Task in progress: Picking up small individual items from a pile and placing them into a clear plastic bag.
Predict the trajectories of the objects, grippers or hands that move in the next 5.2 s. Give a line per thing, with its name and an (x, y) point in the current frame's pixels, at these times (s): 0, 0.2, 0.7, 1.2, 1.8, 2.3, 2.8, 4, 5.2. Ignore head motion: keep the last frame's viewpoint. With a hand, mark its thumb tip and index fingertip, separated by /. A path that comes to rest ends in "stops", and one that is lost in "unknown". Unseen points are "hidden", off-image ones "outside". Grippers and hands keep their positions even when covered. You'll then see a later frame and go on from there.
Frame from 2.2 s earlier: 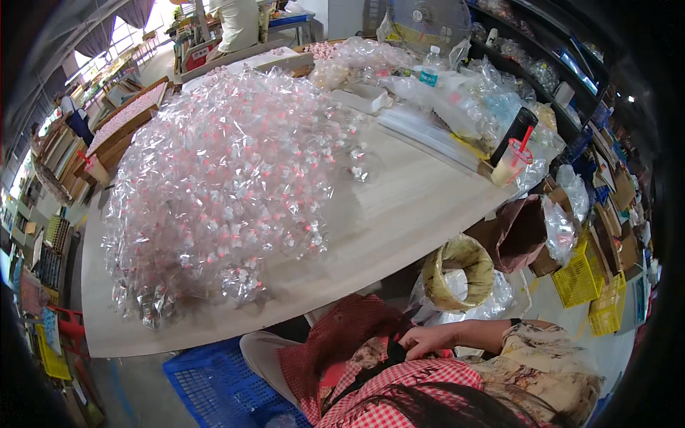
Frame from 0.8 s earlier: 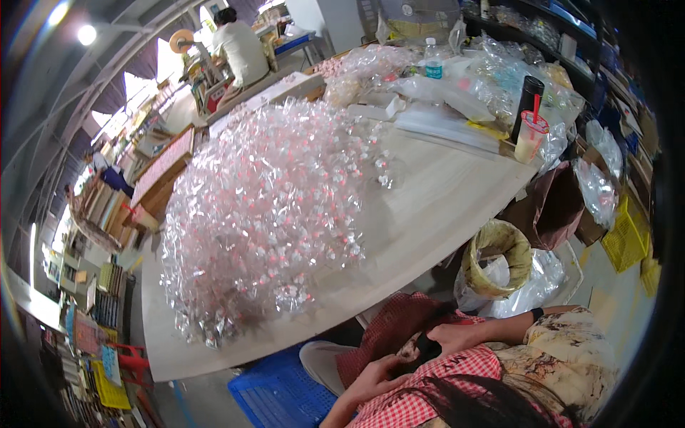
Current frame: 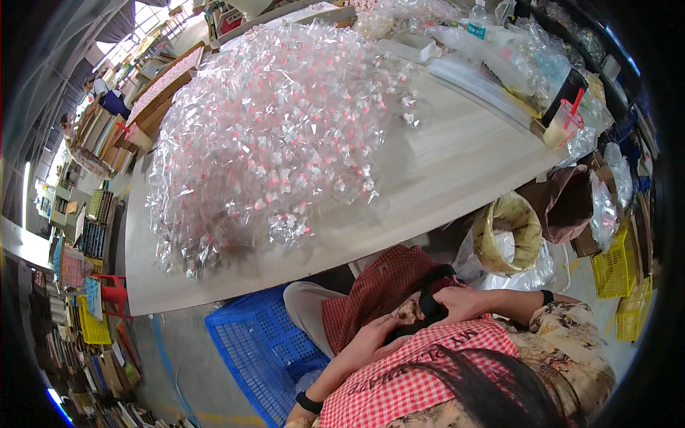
left hand: (405, 340)/(404, 321) (406, 341)/(404, 322) (398, 348)/(402, 323) (392, 345)/(393, 325) (370, 305)/(374, 285) (388, 243)/(394, 219) (398, 249)/(400, 222) (462, 171)/(456, 138) (453, 175)/(451, 162)
right hand: (427, 334)/(440, 313) (424, 334)/(432, 316) (413, 343)/(412, 320) (412, 345)/(402, 320) (443, 256)/(434, 245) (398, 87)/(397, 69) (387, 93)/(384, 82) (478, 132)/(471, 118) (466, 144)/(460, 131)

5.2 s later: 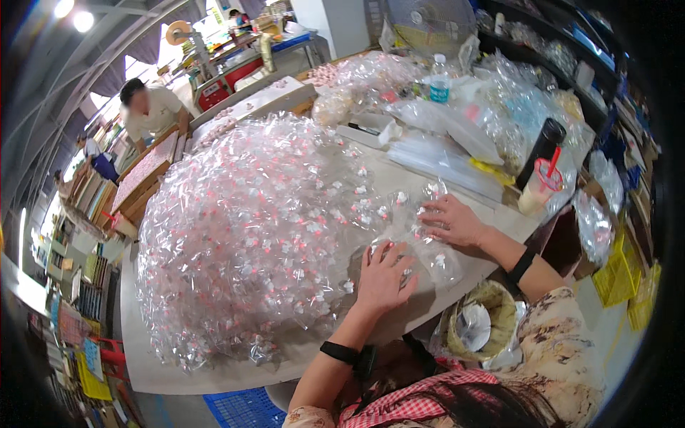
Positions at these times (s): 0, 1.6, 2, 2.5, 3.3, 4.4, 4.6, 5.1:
handful of wrapped pink-white items: (433, 209) (459, 216) (460, 216) (457, 218) (455, 226) (468, 223) (459, 220) (491, 217)
right hand: (430, 233)/(423, 220) (474, 205)/(475, 193) (475, 208)/(475, 194) (452, 236)/(445, 205) (444, 228)/(452, 224) (453, 217)/(449, 210) (448, 217)/(444, 210) (482, 207)/(483, 198)

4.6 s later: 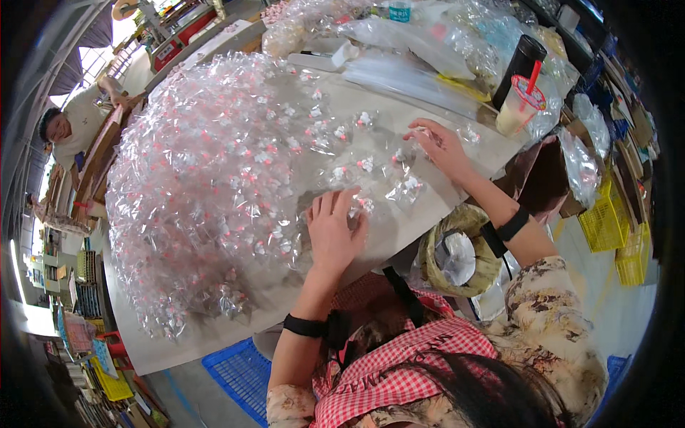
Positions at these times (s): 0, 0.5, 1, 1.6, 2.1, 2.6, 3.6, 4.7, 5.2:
handful of wrapped pink-white items: (430, 139) (468, 137) (447, 140) (460, 135) (418, 155) (389, 175) (399, 168) (458, 257) hidden
left hand: (359, 215)/(357, 198) (372, 213)/(359, 201) (377, 219)/(366, 207) (376, 222)/(365, 210) (377, 223)/(367, 210) (382, 225)/(372, 212) (379, 226)/(374, 212) (324, 226)/(319, 204) (330, 252)/(326, 228)
right hand: (417, 136)/(412, 129) (456, 126)/(457, 117) (455, 113)/(441, 118) (483, 105)/(458, 108) (412, 170)/(411, 137) (386, 199)/(369, 173) (402, 178)/(390, 165) (451, 265)/(444, 252) (379, 235)/(360, 206)

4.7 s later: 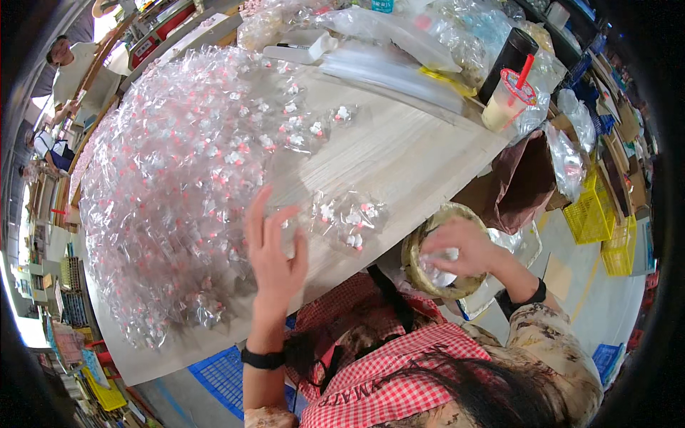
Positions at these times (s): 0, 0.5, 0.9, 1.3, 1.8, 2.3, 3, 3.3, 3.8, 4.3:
handful of wrapped pink-white items: (351, 217) (346, 209) (395, 180) (392, 178) (388, 176) (434, 212) hidden hidden hidden hidden
handful of wrapped pink-white items: hidden hidden hidden hidden hidden (308, 132) (299, 125) (305, 132) (380, 142) (381, 148)
left hand: (299, 232)/(292, 208) (307, 256)/(301, 232) (337, 231)/(322, 197) (338, 228)/(328, 201) (342, 219)/(330, 195) (331, 219)/(321, 191) (358, 229)/(349, 205) (358, 231)/(347, 214) (349, 228)/(342, 210) (347, 229)/(340, 205)
right hand: (435, 265)/(428, 252) (358, 237)/(336, 207) (413, 167)/(411, 124) (400, 189)/(390, 142) (397, 198)/(372, 159) (428, 219)/(422, 204) (315, 137)/(296, 109) (316, 161)/(299, 138) (430, 148)/(420, 111) (464, 138)/(453, 121)

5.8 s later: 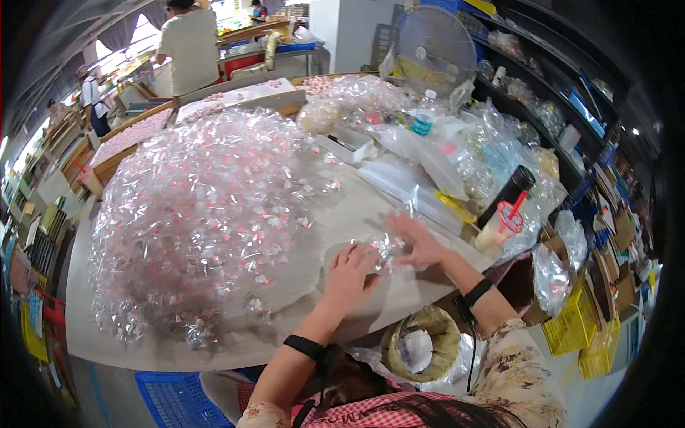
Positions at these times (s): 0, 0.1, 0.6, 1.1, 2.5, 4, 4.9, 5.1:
handful of wrapped pink-white items: (387, 248) (382, 260) (432, 330) hidden hidden hidden hidden hidden
handful of wrapped pink-white items: hidden hidden hidden hidden (412, 267) (382, 245) (432, 312) (428, 340)
left hand: (378, 277)/(377, 256) (377, 275)/(376, 259) (366, 292)/(364, 281) (345, 322)/(339, 299) (357, 295)/(358, 275) (336, 298)/(337, 274) (274, 334)/(270, 311) (290, 330)/(290, 309)
right hand: (394, 258)/(391, 221) (381, 278)/(370, 240) (425, 339)/(420, 331) (348, 216)/(337, 182) (401, 277)/(399, 245) (360, 257)/(352, 230) (423, 317)/(421, 307) (424, 345)/(421, 332)

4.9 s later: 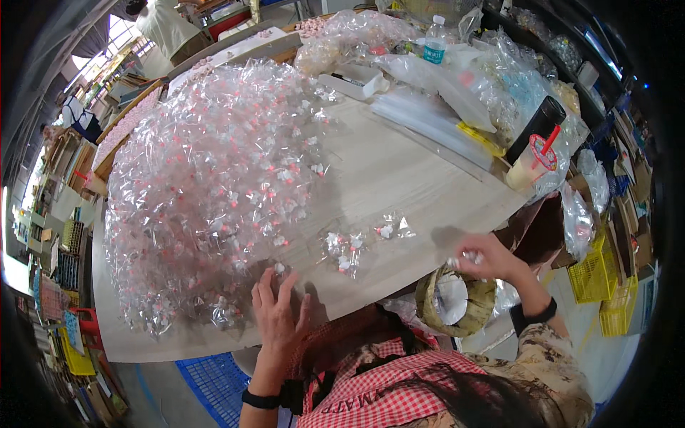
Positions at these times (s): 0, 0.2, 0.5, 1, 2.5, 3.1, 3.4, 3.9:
handful of wrapped pink-white items: (467, 258) (463, 289) hidden hidden hidden hidden hidden hidden
handful of wrapped pink-white items: (359, 242) (359, 242) (354, 239) (431, 242) hidden hidden hidden hidden
handful of wrapped pink-white items: hidden hidden hidden hidden (448, 197) (446, 164) (415, 188) (461, 246)
left hand: (301, 298)/(293, 274) (317, 291)/(314, 269) (317, 275)/(324, 259) (285, 204)/(272, 163) (390, 233)/(395, 209) (397, 235)/(401, 216) (398, 237)/(403, 218) (407, 233)/(413, 203)
right hand: (457, 264)/(454, 253) (460, 295)/(456, 280) (359, 261)/(359, 215) (427, 255)/(424, 239) (460, 191)/(458, 168) (451, 154)/(443, 145) (418, 190)/(411, 172) (458, 251)/(451, 237)

